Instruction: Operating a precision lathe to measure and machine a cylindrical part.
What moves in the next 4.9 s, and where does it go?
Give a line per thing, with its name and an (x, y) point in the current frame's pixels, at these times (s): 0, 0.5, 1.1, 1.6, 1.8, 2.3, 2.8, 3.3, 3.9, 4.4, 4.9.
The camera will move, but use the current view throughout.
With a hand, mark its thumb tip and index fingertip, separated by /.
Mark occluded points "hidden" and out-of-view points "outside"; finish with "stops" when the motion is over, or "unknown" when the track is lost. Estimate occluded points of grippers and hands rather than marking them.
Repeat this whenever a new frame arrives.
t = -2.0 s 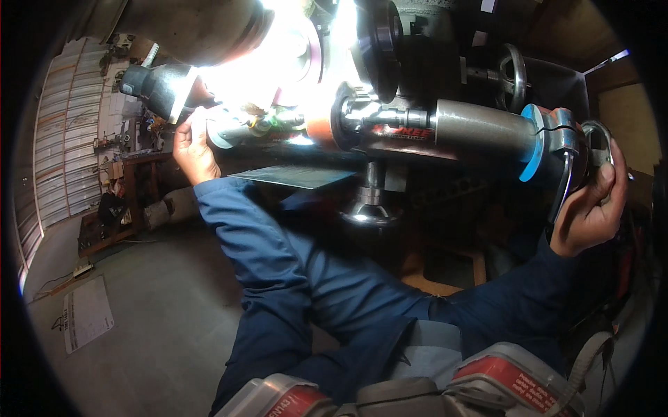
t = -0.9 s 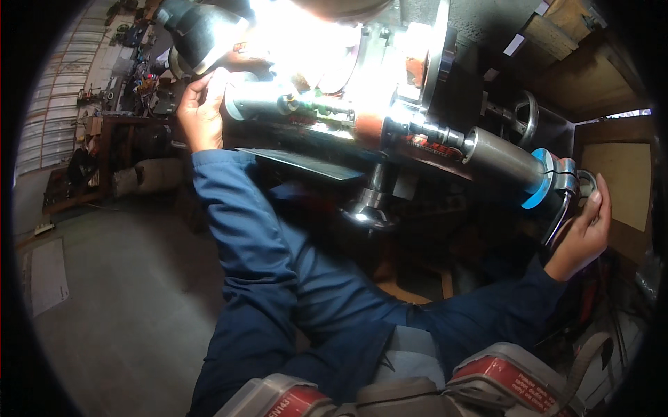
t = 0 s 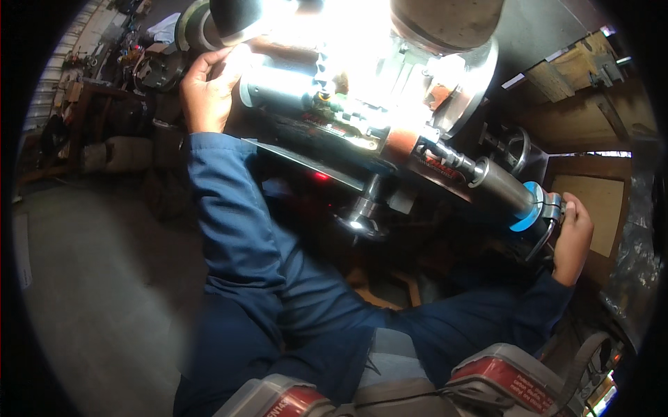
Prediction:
chrome ring handwheel: (561, 215) (559, 229) (558, 231) (558, 221) (555, 215) (557, 217) (561, 224) (556, 212) (561, 223) (559, 223) (555, 216)
camshaft assembly with orange collar: (402, 143) (396, 144) (387, 132) (377, 127) (372, 121) (374, 126) (380, 127) (363, 116) (381, 126) (399, 142) (393, 135)
chrome feed handwheel with crank: (361, 225) (361, 225) (364, 227) (357, 219) (355, 220) (355, 222) (353, 219) (347, 218) (350, 216) (358, 224) (358, 224)
left hand: (242, 59)/(236, 49) (227, 59)/(217, 55) (390, 243)/(365, 218) (357, 228)/(353, 199) (349, 225)/(349, 190) (348, 226)/(343, 190) (342, 220)/(347, 193) (327, 216)/(337, 191) (325, 209)/(326, 186) (220, 61)/(218, 50) (228, 57)/(227, 49)
right hand: (570, 201)/(564, 196) (570, 238)/(574, 219) (557, 249)/(575, 238) (575, 220)/(580, 207) (573, 198)/(575, 194) (574, 204)/(575, 196) (574, 230)/(579, 219) (567, 187)/(566, 186) (571, 223)/(580, 210) (569, 233)/(579, 219) (569, 191)/(567, 185)

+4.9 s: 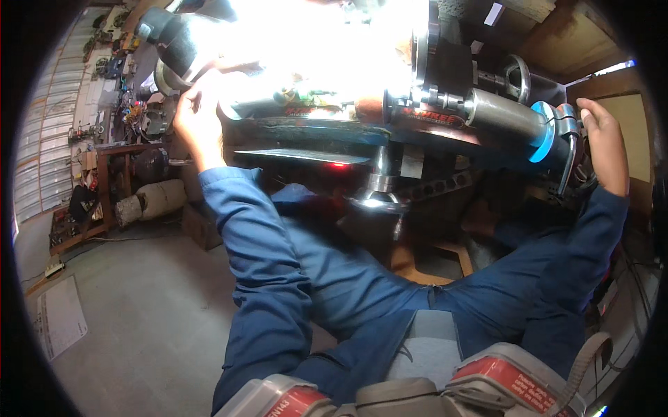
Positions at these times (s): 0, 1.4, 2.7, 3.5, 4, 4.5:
chrome ring handwheel: (581, 144) (591, 148) (591, 157) (588, 152) (582, 154) (591, 161)
camshaft assembly with orange collar: (374, 103) (383, 96) (404, 86) (374, 100) (372, 103) (380, 102)
left hand: (207, 87)/(204, 80) (216, 84)/(208, 79) (222, 82)/(217, 77) (214, 85)/(208, 78) stops
right hand: (587, 110)/(583, 105) (602, 143)/(609, 140) (579, 118)/(571, 111) (602, 143)/(602, 124) (589, 120)/(582, 118) (563, 115)/(568, 130)

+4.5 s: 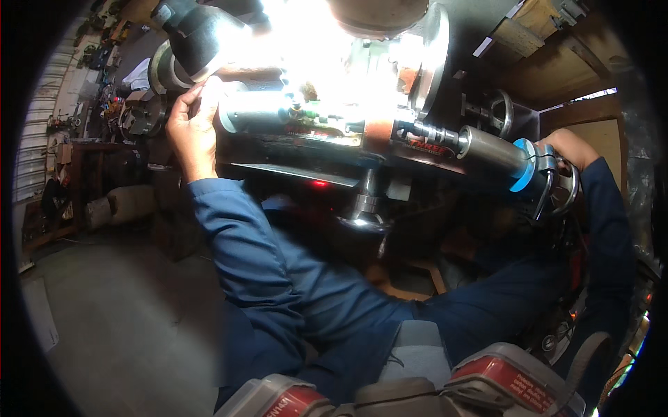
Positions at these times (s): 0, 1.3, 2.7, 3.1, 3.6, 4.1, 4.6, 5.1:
camshaft assembly with orange collar: (380, 128) (388, 124) (367, 120) (366, 119) (344, 126) (379, 116) (381, 126) (398, 123)
right hand: (541, 146)/(544, 159) (565, 147)/(559, 151) (544, 143)/(540, 134) (558, 153)/(561, 138) (564, 199)/(581, 183) (573, 179)/(572, 156) (556, 145)/(551, 151) (546, 134)/(547, 149)

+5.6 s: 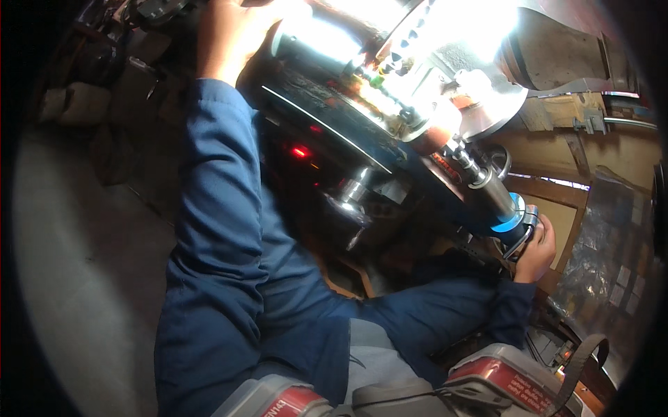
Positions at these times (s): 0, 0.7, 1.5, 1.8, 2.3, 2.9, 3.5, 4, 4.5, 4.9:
camshaft assembly with orange collar: (435, 130) (424, 126) (442, 129) (444, 127) (440, 129) (432, 131) (423, 133) (420, 132) (410, 127) (416, 125)
left hand: outside outside outside outside outside outside (269, 0)/outside (264, 1)/outside outside outside
right hand: (539, 224)/(539, 216) (498, 232)/(506, 223) (538, 230)/(540, 225) (541, 229)/(541, 227) (517, 242)/(535, 248) (539, 226)/(537, 224) (537, 228)/(537, 227) (538, 232)/(539, 229) (526, 202)/(523, 220) (535, 213)/(527, 213)

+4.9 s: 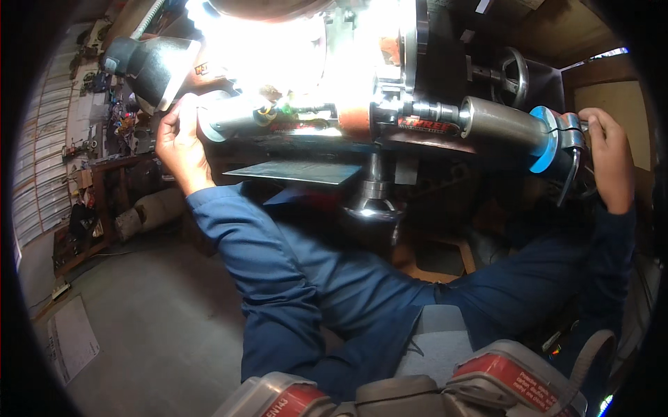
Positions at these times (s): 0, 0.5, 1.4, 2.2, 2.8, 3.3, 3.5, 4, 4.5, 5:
camshaft assembly with orange collar: (356, 113) (355, 106) (359, 106) (357, 107) (363, 105) (364, 100) (357, 108) (356, 107) (351, 111) (361, 106)
right hand: (589, 117)/(583, 119) (604, 150)/(599, 128) (578, 166)/(577, 159) (577, 146)/(576, 147) (588, 165)/(581, 145) (586, 203)/(612, 200) (571, 178)/(605, 181) (608, 150)/(610, 129) (588, 113)/(586, 107) (603, 145)/(601, 127)

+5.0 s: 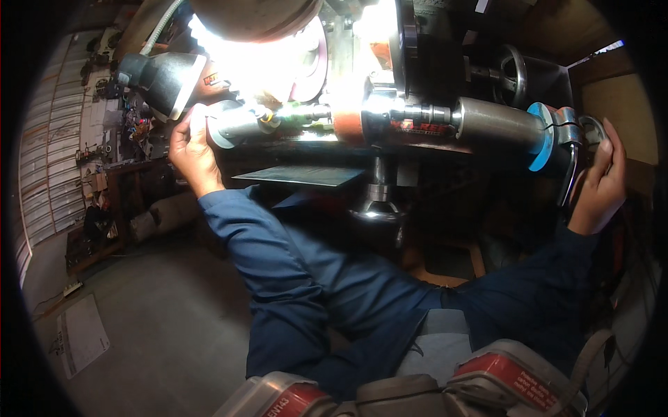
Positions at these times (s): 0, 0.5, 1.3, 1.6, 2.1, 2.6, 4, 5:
chrome ring handwheel: (590, 146) (580, 143) (581, 137) (553, 120) (526, 111) (526, 111) (599, 166) (388, 244)
camshaft assembly with orange collar: (350, 115) (356, 115) (370, 109) (363, 97) (292, 89) (298, 90) (382, 121) (304, 168)
steel vernier caliper: hidden hidden hidden hidden hidden (614, 280) (621, 115) (315, 183)
left hand: (193, 121)/(187, 118) (198, 113)/(195, 110) (205, 107)/(203, 104) (205, 104)/(208, 89) (183, 115)/(187, 104) (187, 116)/(191, 105) (211, 127)/(202, 119) (206, 136)/(194, 132)
right hand: (597, 134)/(595, 116) (582, 100)/(574, 98) (585, 108)/(576, 106) (582, 117)/(580, 101) (594, 254)/(601, 255) (602, 282)/(603, 283) (602, 137)/(612, 151) (321, 221)/(307, 210)

